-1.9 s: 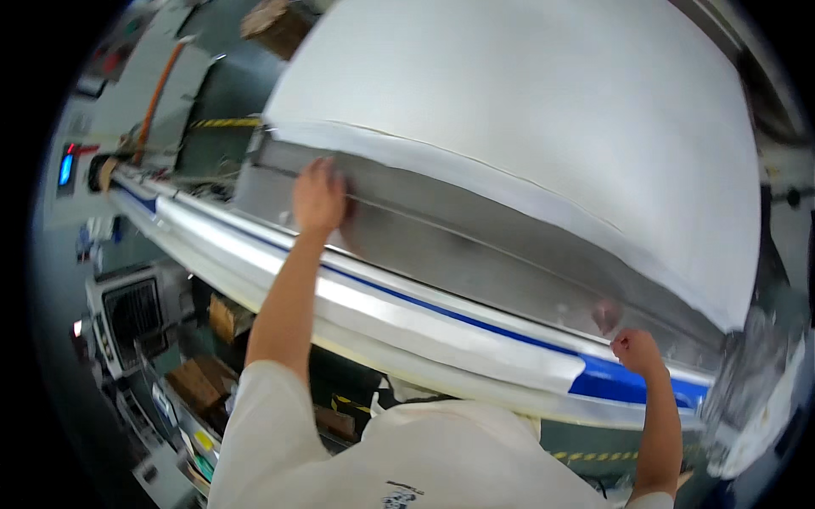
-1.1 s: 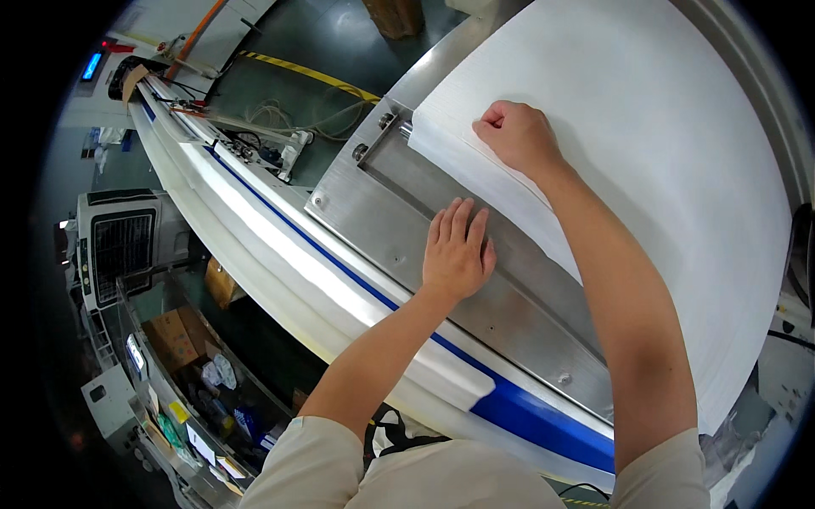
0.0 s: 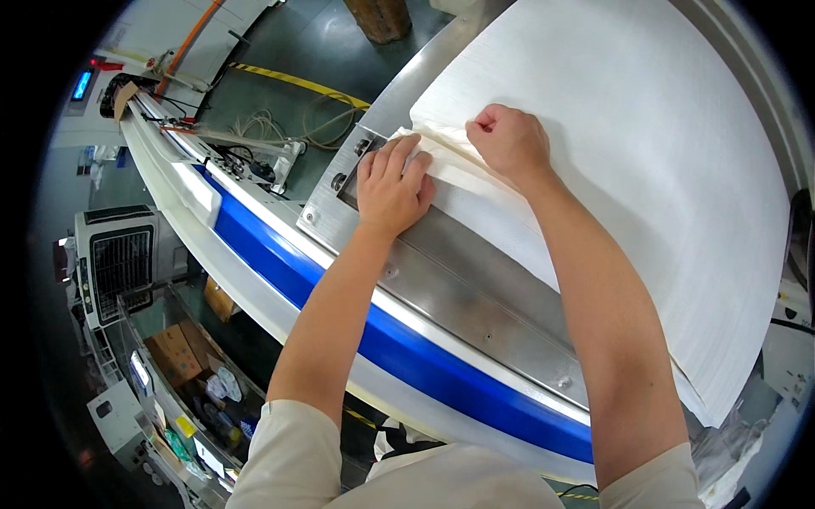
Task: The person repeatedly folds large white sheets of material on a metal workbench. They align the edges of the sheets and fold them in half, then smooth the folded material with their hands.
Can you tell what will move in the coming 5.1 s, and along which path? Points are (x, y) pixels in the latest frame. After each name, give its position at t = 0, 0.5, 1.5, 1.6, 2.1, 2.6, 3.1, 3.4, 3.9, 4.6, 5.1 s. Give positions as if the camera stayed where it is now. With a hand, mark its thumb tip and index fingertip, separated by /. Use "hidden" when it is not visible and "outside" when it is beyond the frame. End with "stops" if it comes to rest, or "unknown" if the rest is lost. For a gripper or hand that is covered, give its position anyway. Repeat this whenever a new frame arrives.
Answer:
folded white pleated sheet: (528, 223) (585, 285) (603, 319) (603, 317) (582, 290) (571, 272) (586, 287) (607, 307) (666, 372) (687, 401) (555, 441)
left hand: (424, 175)/(429, 155) (397, 174)/(418, 154) (359, 145)/(368, 139) (369, 143)/(380, 139) (400, 163)/(408, 134) (408, 168)/(417, 149) (386, 182)/(408, 158) (382, 173)/(397, 157) (350, 130)/(350, 127) (316, 129)/(335, 122) (271, 287)/(274, 282)
right hand: (473, 125)/(481, 129) (646, 326)/(640, 341) (697, 433)/(703, 423) (695, 435)/(702, 425) (687, 419)/(697, 407) (643, 333)/(650, 313) (477, 215)/(490, 214) (643, 331)/(635, 349) (703, 413)/(698, 419) (711, 449)/(713, 441) (663, 483)/(660, 479)

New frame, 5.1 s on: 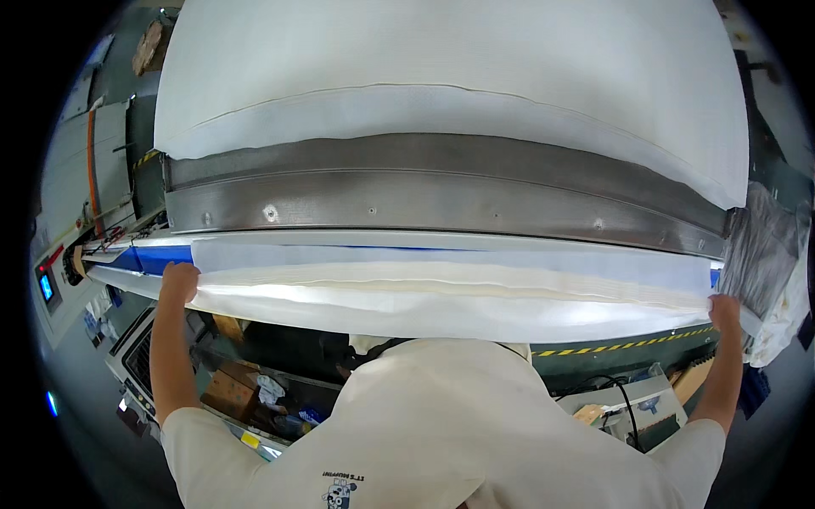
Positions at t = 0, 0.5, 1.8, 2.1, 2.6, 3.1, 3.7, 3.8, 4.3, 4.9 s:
folded white pleated sheet: (433, 290) (373, 289) (297, 289) (224, 299) (180, 322) (169, 310) (115, 298) (115, 298) (115, 298) hidden
left hand: (188, 283)/(192, 279) (178, 265)/(176, 263) (289, 220)/(287, 207) (391, 312)/(405, 281) (388, 314)/(394, 300) (302, 257)/(298, 240) (231, 165)/(217, 153) (235, 163)/(221, 149) (238, 166)/(222, 150) (186, 145)/(171, 128)
right hand: (716, 306)/(711, 301) (704, 313)/(704, 314) (508, 282)/(518, 269) (436, 311)/(440, 294) (370, 235)/(356, 263) (403, 250)/(396, 274) (262, 153)/(272, 147) (223, 132)/(233, 125) (190, 107)/(198, 103) (194, 101)/(201, 95)

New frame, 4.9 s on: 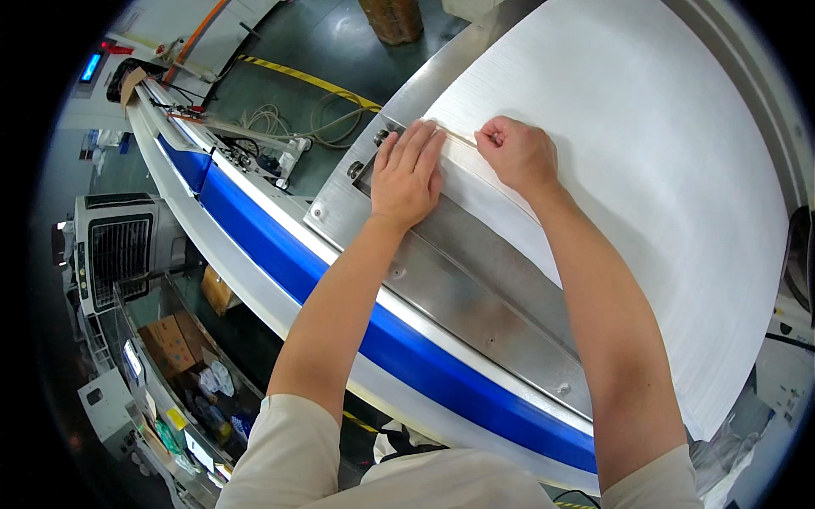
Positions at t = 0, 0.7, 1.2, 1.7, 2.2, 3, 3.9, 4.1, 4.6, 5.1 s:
folded white pleated sheet: (541, 229) (562, 274) (617, 343) (606, 363) (628, 377) (504, 427) (516, 424) (501, 410) (398, 350) (398, 350)
left hand: (432, 163)/(444, 132) (400, 178)/(417, 155) (378, 138)/(382, 137) (327, 116)/(321, 121) (326, 118)/(336, 113) (281, 280)/(279, 274) (373, 263)/(376, 238) (362, 265)/(360, 241) (420, 227)/(417, 204) (460, 240)/(459, 212)
right hand: (482, 135)/(490, 137) (528, 230)/(535, 233) (692, 403)/(681, 411) (688, 439)/(691, 434) (705, 459)/(707, 453) (647, 497)/(646, 499) (611, 490)/(612, 476) (603, 480)/(605, 470) (591, 445)/(593, 443) (527, 203)/(530, 203)

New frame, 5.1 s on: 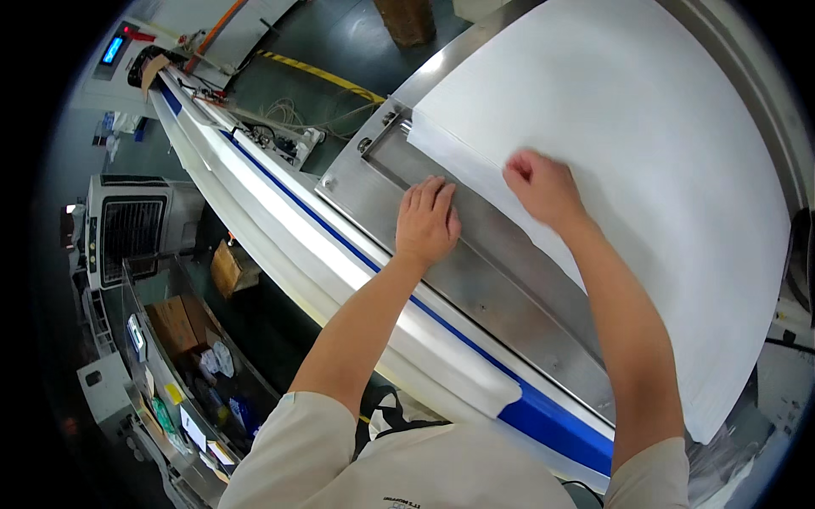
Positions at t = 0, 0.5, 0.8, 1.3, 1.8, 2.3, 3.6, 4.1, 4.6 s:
folded white pleated sheet: hidden (537, 210) (531, 204) (547, 238) (565, 260) (544, 233) (529, 217) (522, 218) (519, 217)
left hand: (451, 212)/(450, 186) (447, 211)/(447, 183) (432, 142)/(439, 113) (409, 158)/(421, 140) (400, 140)/(404, 137) (406, 148)/(418, 130) (421, 154)/(425, 137) (417, 159)/(421, 143) (417, 161)/(423, 138)
right hand: (509, 173)/(514, 176) (464, 117)/(472, 120) (467, 117)/(476, 118) (472, 155)/(478, 157) (659, 348)/(656, 350) (613, 274)/(616, 270) (477, 141)/(481, 144) stops

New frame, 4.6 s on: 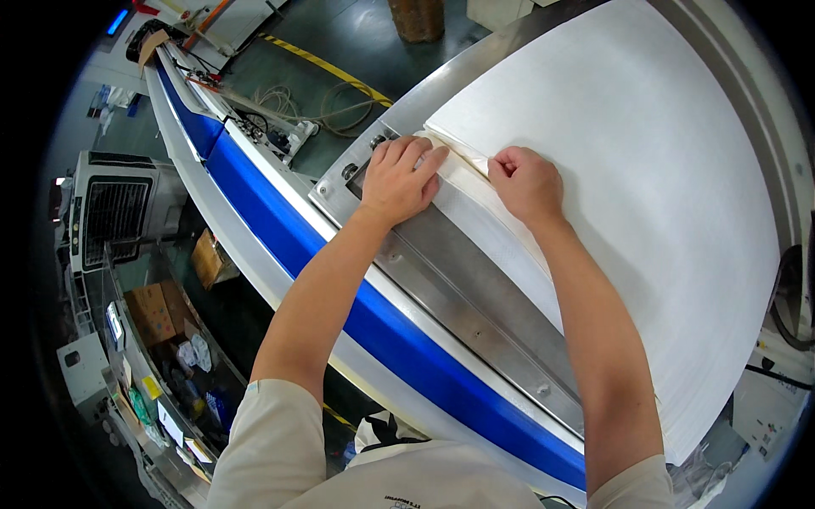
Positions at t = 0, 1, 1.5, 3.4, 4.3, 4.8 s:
folded white pleated sheet: (532, 248) (559, 345) (545, 365) (557, 457) (187, 74) (187, 74)
left hand: (432, 175)/(444, 153) (371, 122)/(376, 122) (349, 110)/(348, 109) (374, 256)/(378, 242) (417, 129)/(410, 141) (409, 124)/(404, 130)
right hand: (496, 164)/(500, 167) (668, 429)/(656, 438) (658, 464)/(663, 459) (591, 499)/(594, 488) (552, 363)/(558, 351) (495, 316)/(493, 306)

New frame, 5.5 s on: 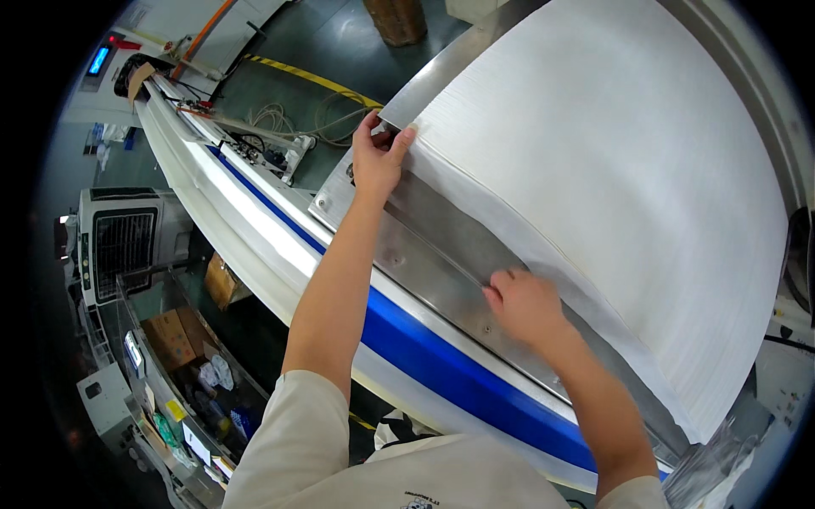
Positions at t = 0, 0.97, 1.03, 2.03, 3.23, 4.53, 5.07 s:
folded white pleated sheet: (554, 248) (538, 233) (539, 233) (550, 316) (514, 370) (506, 416) (428, 367)
left hand: (411, 128)/(379, 116) (423, 165)/(441, 134) (425, 170)/(447, 142) (359, 137)/(370, 128) (277, 196)/(291, 193) (387, 273)/(385, 261) (405, 228)/(407, 206)
right hand: (493, 294)/(502, 289) (472, 138)/(480, 140) (471, 137)/(479, 139) (690, 408)/(678, 416) (683, 485)/(685, 477) (615, 489)/(618, 478) (623, 446)/(624, 447)

